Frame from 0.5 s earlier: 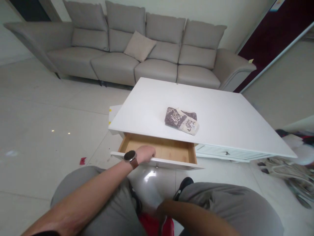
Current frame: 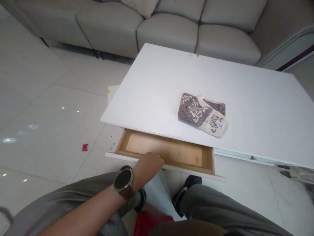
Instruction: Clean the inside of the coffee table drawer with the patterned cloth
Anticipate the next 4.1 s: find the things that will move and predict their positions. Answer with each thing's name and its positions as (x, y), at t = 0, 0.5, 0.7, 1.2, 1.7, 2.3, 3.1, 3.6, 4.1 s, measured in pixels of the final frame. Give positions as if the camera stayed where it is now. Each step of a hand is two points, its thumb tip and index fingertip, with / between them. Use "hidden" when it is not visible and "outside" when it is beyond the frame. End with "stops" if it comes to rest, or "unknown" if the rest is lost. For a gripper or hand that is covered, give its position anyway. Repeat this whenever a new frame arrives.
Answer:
brown and cream patterned cloth: (202, 114) (202, 114) (202, 114) (201, 110) (191, 127) (180, 170) (179, 174) (177, 171) (150, 150)
wooden drawer with white front: (166, 153) (165, 155) (164, 156) (163, 166) (162, 169) (160, 176) stops
left hand: (158, 163)/(157, 168) (156, 168)/(158, 169) (158, 171)/(159, 172) (154, 189)/(157, 189) (158, 194)/(160, 196) (163, 171)/(165, 169) (173, 178)/(174, 179) (174, 195)/(182, 168) (150, 158)/(157, 153)

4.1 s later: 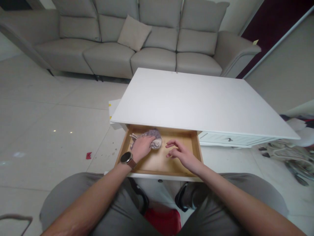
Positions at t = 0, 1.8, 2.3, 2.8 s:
brown and cream patterned cloth: (149, 140) (132, 135) (132, 137) (132, 140)
left hand: (150, 145)/(155, 142) (133, 140)/(136, 135) unknown
right hand: (169, 153)/(167, 146) (175, 184)/(168, 176) stops

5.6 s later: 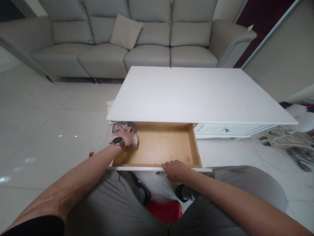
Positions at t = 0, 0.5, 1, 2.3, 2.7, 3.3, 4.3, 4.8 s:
brown and cream patterned cloth: (126, 133) hidden hidden (134, 129) (155, 130) (186, 130) (138, 129) (139, 128)
right hand: (169, 173)/(165, 169) (168, 173)/(164, 169) (168, 173)/(164, 169) (166, 173)/(163, 168) (165, 168)/(163, 168) stops

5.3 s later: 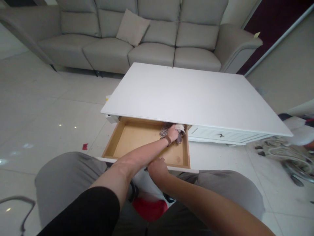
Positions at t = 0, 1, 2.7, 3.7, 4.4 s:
brown and cream patterned cloth: (133, 126) (131, 127) (152, 134) (158, 147) (128, 140)

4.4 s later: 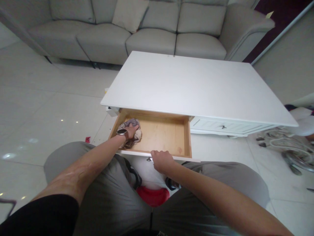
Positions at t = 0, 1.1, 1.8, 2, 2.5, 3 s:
brown and cream patterned cloth: (130, 132) (175, 128) (175, 142) (167, 139) (131, 132) (140, 125)
left hand: (134, 138)/(138, 128) (183, 143)/(185, 130) (176, 153)/(181, 142) (166, 148)/(173, 137) (131, 139)/(135, 127) (144, 135)/(146, 121)

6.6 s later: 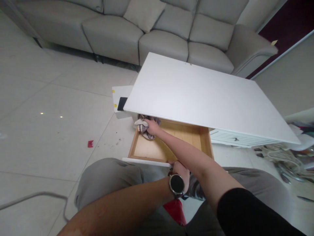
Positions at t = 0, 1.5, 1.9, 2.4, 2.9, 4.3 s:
brown and cream patterned cloth: (147, 127) (149, 146) (144, 149) (146, 149) (152, 138) (201, 139)
right hand: (147, 128)/(142, 122) (149, 147)/(143, 146) (147, 158)/(137, 157) (145, 154)/(139, 154) (150, 145)/(144, 139) (201, 145)/(198, 144)

